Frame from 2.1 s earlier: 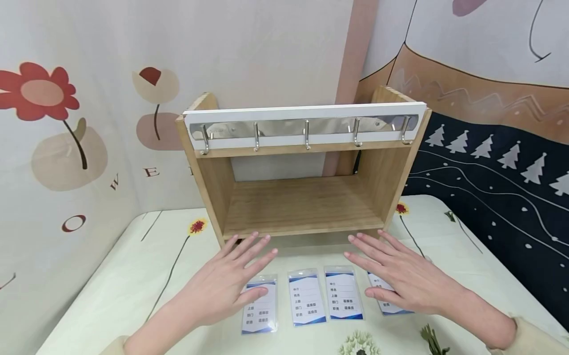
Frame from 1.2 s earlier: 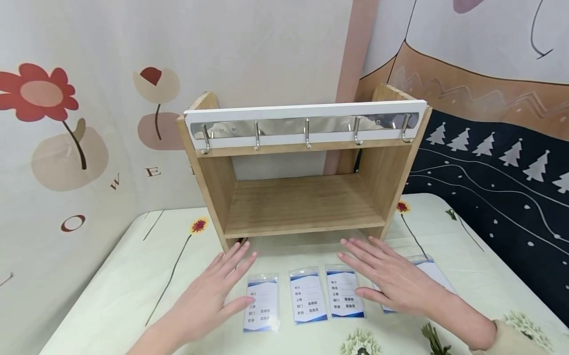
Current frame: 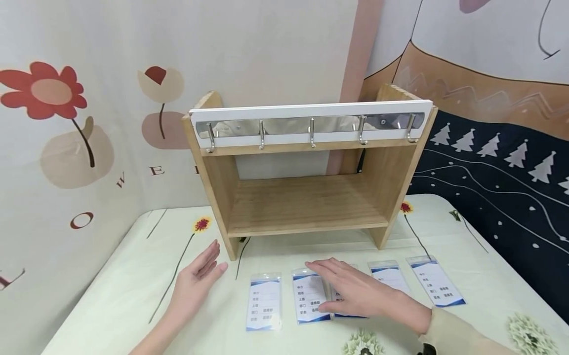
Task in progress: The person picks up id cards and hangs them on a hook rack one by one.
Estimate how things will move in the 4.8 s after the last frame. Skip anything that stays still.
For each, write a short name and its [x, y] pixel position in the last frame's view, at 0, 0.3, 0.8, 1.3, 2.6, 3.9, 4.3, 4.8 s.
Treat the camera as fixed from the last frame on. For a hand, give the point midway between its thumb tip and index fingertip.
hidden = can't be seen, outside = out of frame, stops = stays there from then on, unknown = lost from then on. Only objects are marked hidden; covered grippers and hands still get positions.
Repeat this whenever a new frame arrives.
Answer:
blue and white ID card in clear sleeve: [264, 303] [264, 303] [264, 303] [264, 303] [265, 301] [272, 267] [272, 252] [266, 231]
left hand: [214, 252] [211, 248] [217, 245] [221, 244] stops
right hand: [304, 287] [289, 283] [269, 280] [266, 277] [263, 288] [267, 249] [266, 235] [262, 215]

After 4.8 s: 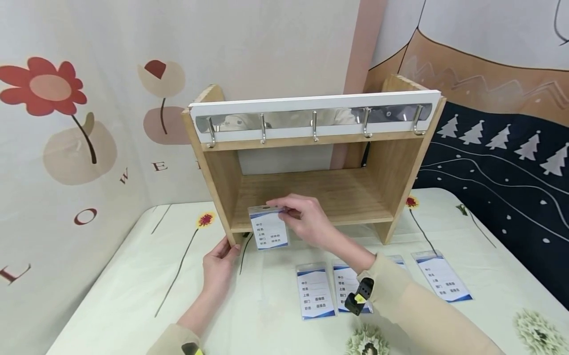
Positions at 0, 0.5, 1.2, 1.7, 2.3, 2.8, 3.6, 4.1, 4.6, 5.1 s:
blue and white ID card in clear sleeve: [269, 228] [263, 206] [243, 188] [230, 188] [212, 177] [210, 174] [210, 177] [211, 180] [217, 177] [217, 174]
right hand: [265, 211] [260, 192] [242, 171] [228, 170] [214, 160] [211, 154] [210, 149] [212, 150] [214, 150] [218, 152]

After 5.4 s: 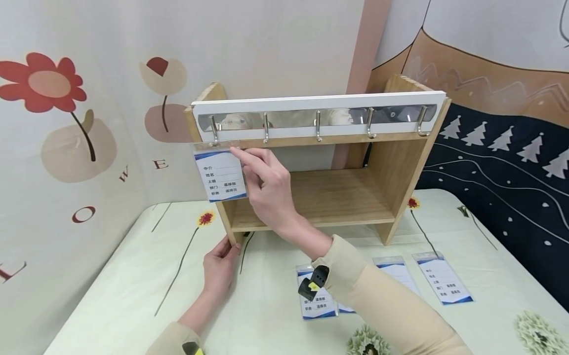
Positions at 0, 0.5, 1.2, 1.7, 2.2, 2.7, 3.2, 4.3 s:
right hand: [231, 156] [265, 188] [309, 237] [311, 264] [311, 270] [311, 271] [311, 273] [309, 266]

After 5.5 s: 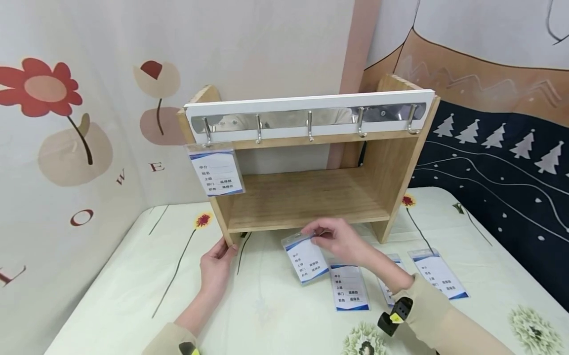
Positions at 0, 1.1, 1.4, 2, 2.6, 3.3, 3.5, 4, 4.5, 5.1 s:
blue and white ID card in clear sleeve: [305, 257] [274, 203] [267, 191] [260, 178] [259, 174] [261, 176] [260, 175] [259, 171] stops
right hand: [300, 238] [277, 184] [271, 173] [263, 156] [262, 146] [262, 145] [263, 144] [269, 150] [276, 153] [287, 169]

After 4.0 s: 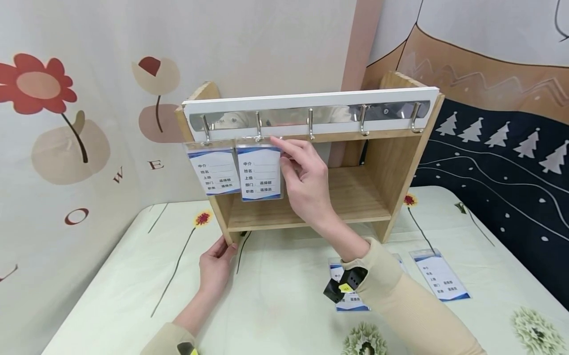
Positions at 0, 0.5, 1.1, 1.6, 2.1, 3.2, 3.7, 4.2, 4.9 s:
right hand: [269, 149] [276, 152] [287, 168] [303, 185] [311, 206] [326, 253] [338, 259] [341, 267] [341, 268]

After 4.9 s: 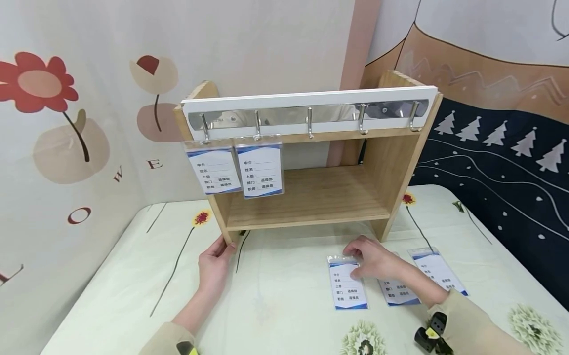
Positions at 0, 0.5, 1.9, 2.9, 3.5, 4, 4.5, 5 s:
blue and white ID card in clear sleeve: [348, 282] [345, 284] [335, 268] [337, 242] [340, 221] [335, 203] [326, 194] [317, 181]
right hand: [340, 267] [335, 263] [328, 249] [334, 224] [341, 203] [337, 184] [330, 171] [321, 158]

